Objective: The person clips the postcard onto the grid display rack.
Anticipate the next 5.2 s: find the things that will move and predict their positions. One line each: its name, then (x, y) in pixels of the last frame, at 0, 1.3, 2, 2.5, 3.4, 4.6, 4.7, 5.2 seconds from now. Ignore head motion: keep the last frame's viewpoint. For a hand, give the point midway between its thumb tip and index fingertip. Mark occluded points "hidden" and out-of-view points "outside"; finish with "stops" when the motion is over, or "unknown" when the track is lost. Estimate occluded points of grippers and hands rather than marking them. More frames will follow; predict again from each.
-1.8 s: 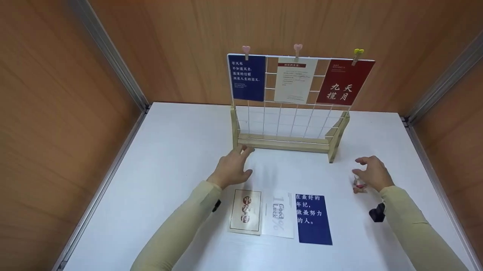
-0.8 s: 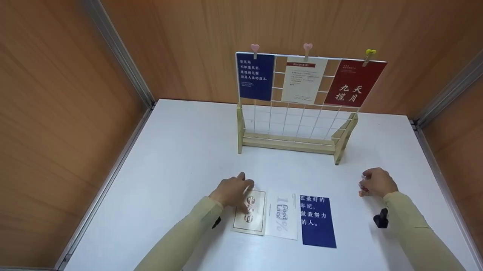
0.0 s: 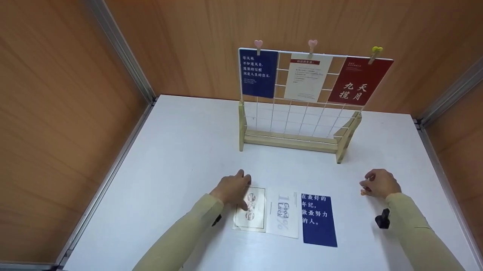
cream postcard with red emblem: (251, 208) (249, 197) (252, 184) (253, 175) (254, 158) (257, 136) (257, 136) (258, 132)
left hand: (246, 197) (241, 179) (244, 166) (244, 159) (244, 147) (247, 127) (247, 126) (247, 123)
right hand: (360, 182) (359, 181) (356, 181) (349, 177) (345, 177) (346, 181) (347, 182) (348, 185)

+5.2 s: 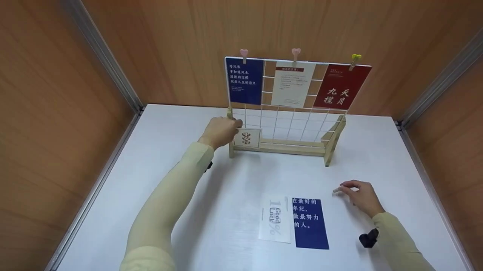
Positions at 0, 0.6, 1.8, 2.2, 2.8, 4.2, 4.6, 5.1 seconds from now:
cream postcard with red emblem: (247, 139) (249, 130) stops
pale blue heart clothespin: (336, 190) (338, 193) (318, 180) (301, 165) (274, 137) (252, 114) stops
left hand: (236, 130) (237, 121) (236, 114) stops
right hand: (336, 187) (338, 189) (318, 177) (300, 164) (271, 137) (249, 114) stops

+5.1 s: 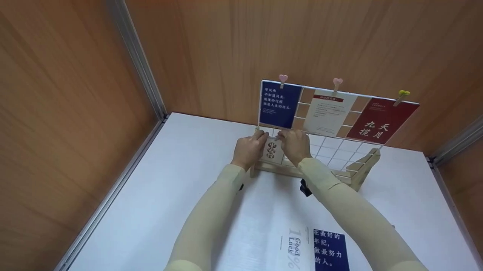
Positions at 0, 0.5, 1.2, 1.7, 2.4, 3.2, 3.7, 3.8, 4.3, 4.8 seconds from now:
right hand: (277, 136) (276, 136) (275, 135) (274, 135) (272, 134) (273, 134) (281, 140) (285, 142) (314, 164) (347, 178)

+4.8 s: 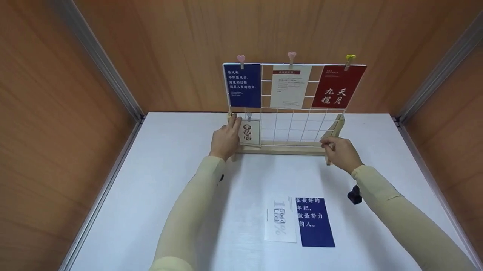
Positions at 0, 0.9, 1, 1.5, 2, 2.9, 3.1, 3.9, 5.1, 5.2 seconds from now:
white Good Luck postcard: (280, 219) (280, 219) (280, 219) (280, 219) (280, 219) (280, 219) (280, 219) (281, 219) (283, 202) (284, 199)
orange heart clothespin: hidden (357, 192) (357, 192) (357, 192) (355, 192) (355, 188) (354, 187) (348, 178) stops
left hand: (234, 125) (241, 130) (244, 132) (257, 151) (273, 186) (277, 209) (276, 209) (274, 211) (278, 186) (279, 182)
right hand: (318, 146) (356, 173) (357, 176) (352, 192) (350, 191) (351, 190) (351, 188) (345, 178) stops

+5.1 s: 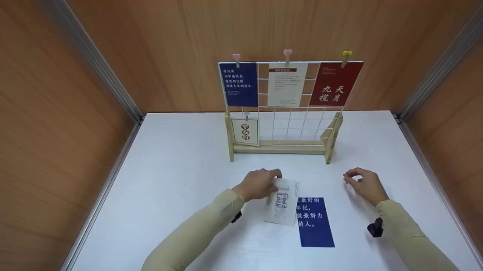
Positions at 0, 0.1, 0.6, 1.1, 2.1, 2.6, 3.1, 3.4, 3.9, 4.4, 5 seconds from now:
white Good Luck postcard: (281, 202) (282, 198) (283, 173) (281, 157) (282, 129) (281, 127) (280, 129) stops
orange heart clothespin: (346, 177) (346, 177) (349, 178) (351, 179) (356, 180) (358, 182) (360, 186) (359, 187) (342, 176) (318, 154) (294, 126)
left hand: (277, 185) (277, 182) (276, 159) (276, 146) (274, 122) (271, 116) (271, 118) stops
right hand: (342, 177) (342, 177) (345, 178) (347, 179) (352, 180) (354, 182) (356, 185) (355, 186) (338, 173) (314, 152) (290, 125)

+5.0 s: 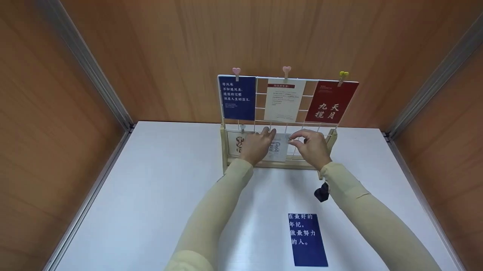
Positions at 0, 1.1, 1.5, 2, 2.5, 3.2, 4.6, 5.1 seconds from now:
orange heart clothespin: (290, 142) (277, 131) stops
left hand: (269, 133) (269, 132) (269, 132) (269, 132) (269, 133) (270, 132) (280, 149) (292, 166)
right hand: (286, 140) (274, 130) (273, 130) (275, 129) (281, 131) (304, 144) (357, 180) (358, 200)

